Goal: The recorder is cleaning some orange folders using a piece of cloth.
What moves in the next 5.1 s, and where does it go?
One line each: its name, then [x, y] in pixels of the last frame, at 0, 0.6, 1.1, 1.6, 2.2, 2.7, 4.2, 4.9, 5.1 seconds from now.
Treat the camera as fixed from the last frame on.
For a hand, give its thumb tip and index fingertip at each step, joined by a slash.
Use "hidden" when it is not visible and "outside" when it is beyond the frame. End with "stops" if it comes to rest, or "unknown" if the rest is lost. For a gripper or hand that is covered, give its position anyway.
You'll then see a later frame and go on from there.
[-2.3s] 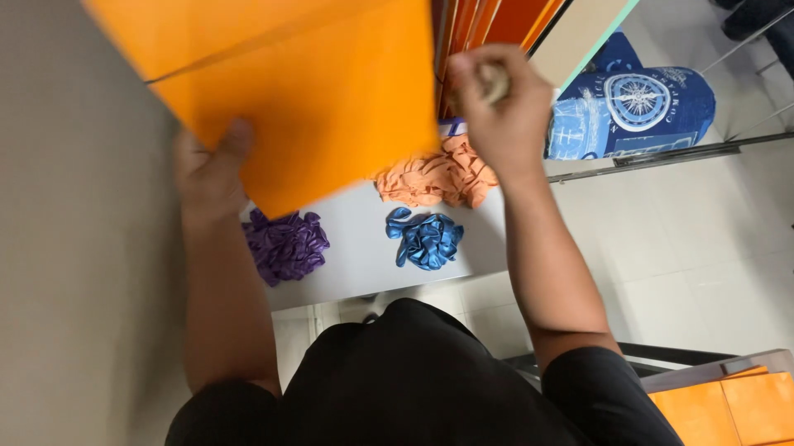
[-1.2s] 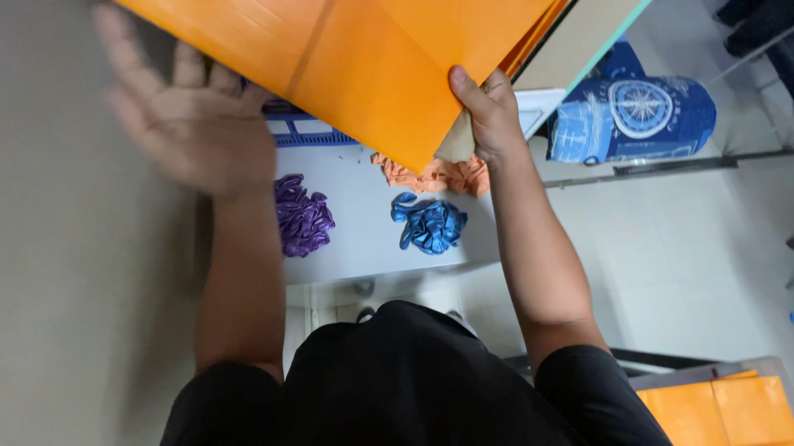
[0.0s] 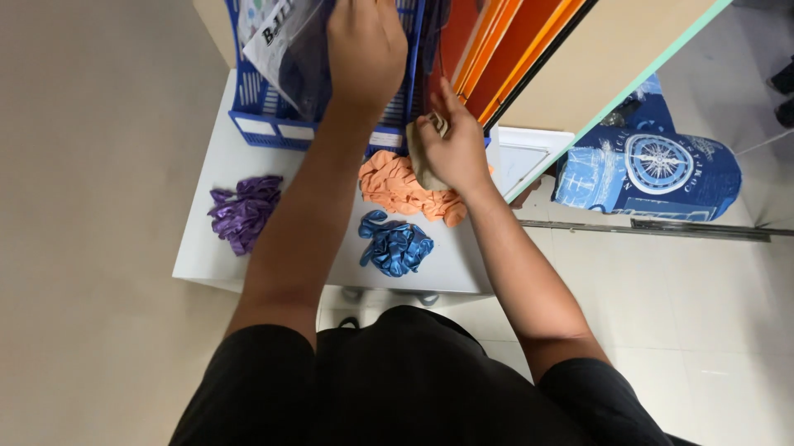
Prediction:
orange folder with elastic band: hidden [402, 24] [424, 52] [405, 86] hidden hidden hidden hidden hidden
beige cleaning cloth: [426, 155] [426, 152] [437, 154] [474, 215] [531, 362] outside outside outside outside
left hand: outside [402, 33]/[400, 2] [434, 94]/[406, 44] [423, 139]/[394, 72] [479, 240]/[478, 206] outside outside outside [566, 444]/[565, 443]
right hand: [422, 120]/[444, 77] [423, 123]/[443, 81] [431, 132]/[438, 102] [491, 196]/[494, 178] [524, 360]/[549, 353] outside outside outside outside

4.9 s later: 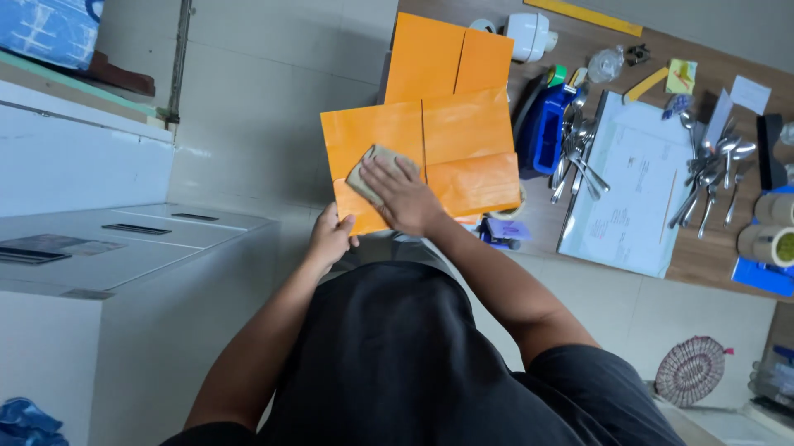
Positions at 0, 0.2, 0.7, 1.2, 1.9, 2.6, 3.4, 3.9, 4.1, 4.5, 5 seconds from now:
orange folder with elastic band: [422, 161] [438, 153] [439, 136] [415, 139] [384, 152] [401, 158] [442, 161] [450, 168] [436, 162] [417, 163] [434, 156]
beige cleaning cloth: [376, 173] [384, 180] [444, 134] [433, 140] [390, 220] [435, 181] [397, 103] [390, 148] [375, 150] [395, 131] [362, 129]
left hand: [354, 215]/[357, 207] [348, 202]/[349, 200] [360, 179]/[356, 166] [339, 178]/[340, 168] [322, 174]/[326, 165] [333, 183]/[338, 174] [371, 196]/[369, 184] [358, 190]/[364, 185] [349, 183]/[358, 179] [353, 187]/[357, 178] [360, 183]/[364, 176]
right hand: [375, 202]/[364, 168] [390, 207]/[373, 183] [456, 116]/[448, 116] [450, 118]/[449, 103] [371, 221]/[392, 222] [438, 176]/[440, 170] [384, 136]/[386, 104] [390, 177]/[385, 152] [366, 167]/[375, 158] [383, 148]/[391, 123] [365, 149]/[358, 125]

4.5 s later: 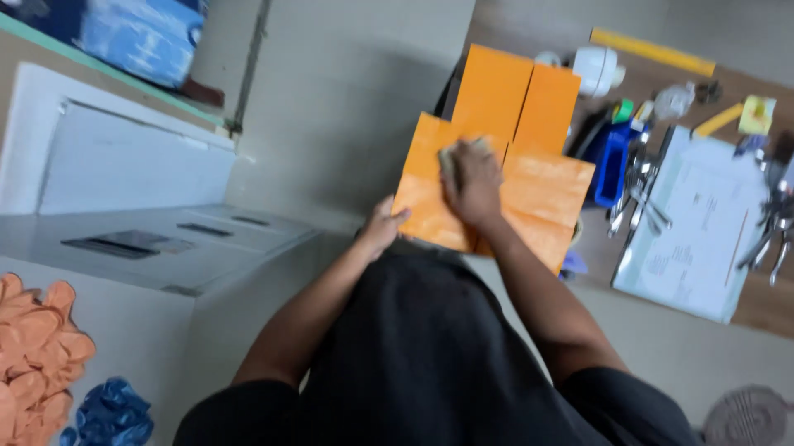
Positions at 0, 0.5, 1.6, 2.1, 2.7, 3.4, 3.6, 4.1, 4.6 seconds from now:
orange folder with elastic band: [494, 196] [499, 191] [500, 187] [505, 189] [503, 183] [455, 154] [462, 146] [483, 143] [497, 147]
beige cleaning cloth: [459, 159] [427, 155] [526, 164] [469, 158] [404, 137] [454, 199] [459, 185] [543, 202] [532, 226]
left hand: [409, 208]/[412, 199] [418, 204]/[421, 197] [426, 207]/[426, 201] [429, 216]/[425, 211] [424, 212]/[433, 213] [386, 200]/[397, 203] [399, 199]/[408, 201] [419, 206]/[429, 203] [448, 221]/[454, 215]
right hand: [446, 174]/[455, 151] [428, 174]/[423, 151] [539, 145]/[525, 127] [471, 184]/[460, 154] [421, 155]/[401, 130] [447, 227]/[442, 195] [451, 208]/[448, 182] [557, 185]/[544, 188] [535, 199]/[523, 208]

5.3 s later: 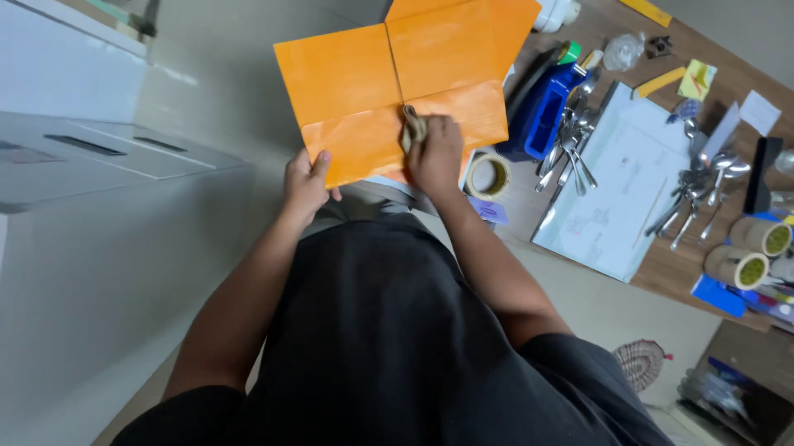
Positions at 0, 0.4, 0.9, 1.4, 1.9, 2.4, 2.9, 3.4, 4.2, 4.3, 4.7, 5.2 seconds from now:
orange folder with elastic band: [397, 94] [388, 93] [389, 91] [397, 102] [395, 110] [389, 105] [389, 109] [389, 108] [408, 92] [414, 91] stops
beige cleaning cloth: [412, 129] [427, 109] [412, 112] [487, 64] [441, 42] [416, 29] [444, 24] [396, 86] [407, 80] [374, 125] [386, 113] [377, 105]
left hand: [329, 158]/[335, 159] [325, 158]/[332, 158] [324, 157]/[332, 157] [339, 172]/[343, 169] [341, 183]/[344, 182] [335, 180]/[337, 178] [329, 178]/[336, 179] [332, 178]/[338, 175] [344, 159]/[355, 158] [350, 155]/[358, 151] [355, 175]/[361, 160] [357, 183]/[362, 172]
right hand: [420, 141]/[426, 122] [435, 114]/[453, 80] [421, 115]/[427, 88] [493, 61]/[499, 43] [441, 64]/[447, 27] [412, 58]/[419, 20] [434, 40]/[458, 2] [406, 107]/[393, 87] [416, 102]/[417, 66] [385, 151]/[376, 121] [388, 140]/[390, 108] [379, 133]/[379, 102]

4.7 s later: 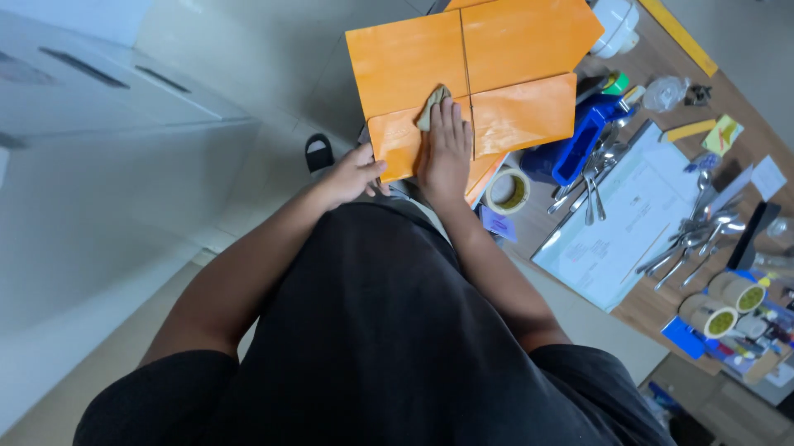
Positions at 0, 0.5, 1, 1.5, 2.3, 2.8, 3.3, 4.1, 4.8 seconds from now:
orange folder with elastic band: [465, 87] [463, 88] [458, 87] [460, 89] [469, 91] [479, 78] [466, 89] [459, 86] [449, 111]
beige cleaning cloth: [432, 108] [425, 98] [412, 36] [384, 35] [473, 144] [494, 127] [614, 187] [488, 114] [535, 75]
left hand: [383, 163]/[391, 148] [383, 171]/[389, 161] [377, 170]/[385, 160] [371, 167]/[374, 157] [372, 85]/[371, 37] [400, 44]/[407, 33] [376, 158]/[411, 167] [374, 108]/[372, 97] [363, 130]/[362, 123]
right hand: [427, 136]/[438, 104] [420, 126]/[428, 95] [405, 66]/[416, 35] [396, 53]/[392, 29] [497, 135]/[482, 131] [526, 121]/[510, 115] [640, 211]/[633, 190] [458, 143]/[501, 115] [520, 96]/[554, 68]

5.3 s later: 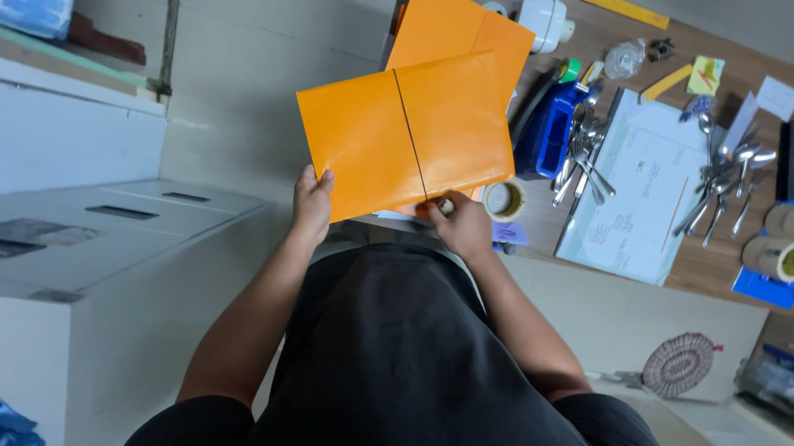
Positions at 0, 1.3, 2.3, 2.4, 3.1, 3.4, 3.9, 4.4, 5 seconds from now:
orange folder with elastic band: [407, 136] [413, 148] [417, 155] [414, 155] [401, 146] [400, 147] [407, 151] [414, 156] [405, 150]
beige cleaning cloth: [444, 207] [430, 93] [432, 157] [427, 146] [458, 76] [425, 112] [418, 139] [446, 166] [440, 184]
left hand: [331, 168]/[333, 165] [332, 174]/[334, 161] [350, 176]/[345, 167] [349, 176]/[344, 166] [333, 165]/[329, 152] [332, 166]/[330, 157] [344, 184]/[339, 175] [356, 200]/[350, 193] [349, 190]/[342, 181]
right hand: [429, 205]/[440, 201] [418, 78]/[411, 86] [432, 170]/[436, 132] [421, 165]/[427, 128] [444, 90]/[453, 56] [421, 127]/[425, 90] [422, 157]/[417, 120] [447, 186]/[445, 147] [440, 208]/[437, 170]

